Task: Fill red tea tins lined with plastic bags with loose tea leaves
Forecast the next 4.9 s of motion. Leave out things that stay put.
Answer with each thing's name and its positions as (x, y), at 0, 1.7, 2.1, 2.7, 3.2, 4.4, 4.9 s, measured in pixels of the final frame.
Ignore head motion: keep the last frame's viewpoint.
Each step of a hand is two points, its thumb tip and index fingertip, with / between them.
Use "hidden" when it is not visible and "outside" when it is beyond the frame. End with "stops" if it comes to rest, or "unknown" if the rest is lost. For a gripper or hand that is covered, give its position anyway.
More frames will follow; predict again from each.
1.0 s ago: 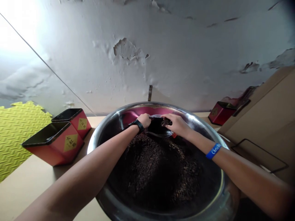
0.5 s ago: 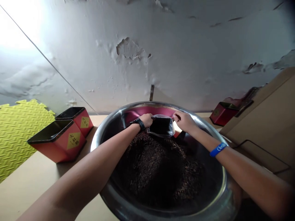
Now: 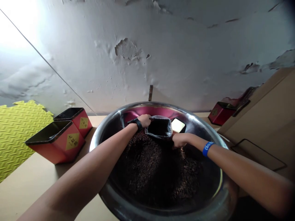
clear plastic liner bag: (159, 126) (159, 127) (158, 126) (160, 127) (160, 127) (159, 119) (161, 123)
right hand: (174, 151)/(171, 145) (176, 132)/(175, 130) (165, 125)/(160, 122) (174, 158)/(169, 150) (172, 155)/(164, 149) (172, 124)/(163, 125) (170, 129)/(163, 131)

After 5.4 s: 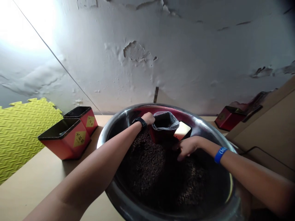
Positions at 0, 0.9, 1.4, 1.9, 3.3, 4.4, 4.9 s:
left hand: (153, 120)/(152, 122) (156, 121)/(155, 121) (153, 120)/(153, 121) (153, 120)/(153, 121) (160, 117)/(156, 122) (157, 117)/(155, 121) (161, 118)/(157, 121)
right hand: (181, 156)/(174, 150) (176, 119)/(168, 116) unknown

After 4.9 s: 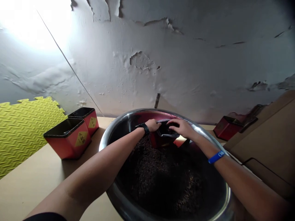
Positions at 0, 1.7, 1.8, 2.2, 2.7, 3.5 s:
right hand: (171, 127)/(167, 124) (165, 168)/(159, 169) (166, 159)/(161, 159) (166, 128)/(163, 125) unknown

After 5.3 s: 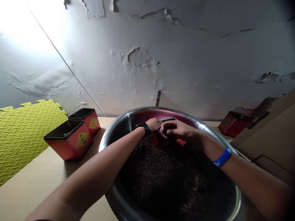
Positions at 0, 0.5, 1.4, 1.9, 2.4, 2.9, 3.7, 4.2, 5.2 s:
right hand: (166, 134)/(160, 133) (176, 128)/(167, 128) (175, 211)/(152, 199) (163, 167)/(151, 160) (166, 128)/(162, 124) (178, 127)/(167, 127) (164, 165)/(155, 166) unknown

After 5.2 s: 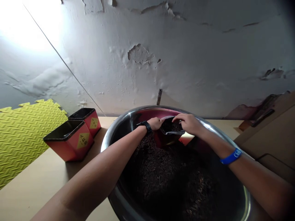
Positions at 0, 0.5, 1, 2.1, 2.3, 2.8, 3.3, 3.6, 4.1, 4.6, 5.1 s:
clear plastic liner bag: (171, 125) (172, 123) (172, 125) (169, 125) (171, 126) (171, 126) (169, 123) (170, 127) (171, 125) (173, 125) (173, 118)
left hand: (166, 118)/(162, 125) (165, 118)/(161, 125) (165, 118)/(160, 126) (165, 118)/(161, 125) (166, 118)/(162, 126) (165, 118)/(160, 126) (165, 118)/(162, 126) (165, 118)/(162, 125) (161, 122)/(159, 121) (162, 126)/(160, 128) (157, 114)/(159, 114)
right hand: (182, 123)/(172, 122) (169, 145)/(162, 147) (172, 191)/(164, 187) (178, 129)/(166, 128) (183, 124)/(172, 123) (175, 195)/(169, 191) (170, 135)/(165, 134) (176, 125)/(165, 123) (180, 122)/(179, 122) (180, 122)/(182, 124) (188, 114)/(188, 114)

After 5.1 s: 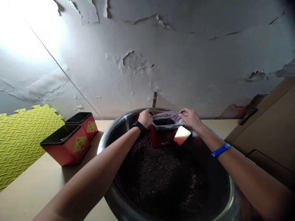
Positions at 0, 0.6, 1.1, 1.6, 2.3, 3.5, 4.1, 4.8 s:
clear plastic liner bag: (166, 119) (166, 123) (167, 121) (166, 121) (165, 120) (168, 124) (164, 126) hidden
shiny square tin lid: (182, 136) (182, 136) (182, 136) (182, 136) (182, 136) (182, 136) (181, 134) (166, 119)
left hand: (151, 116)/(153, 116) (157, 120)/(158, 122) (157, 125)/(158, 125) (160, 122)/(161, 121) (157, 124)/(164, 125) (169, 127)/(166, 127) (158, 125)/(163, 124) (164, 126)/(163, 124)
right hand: (179, 115)/(180, 115) (173, 121)/(172, 120) (169, 129)/(169, 115) (166, 124)/(166, 126) (165, 125)/(162, 123) (169, 121)/(165, 120) (185, 132)/(185, 131) (172, 123)/(165, 115)

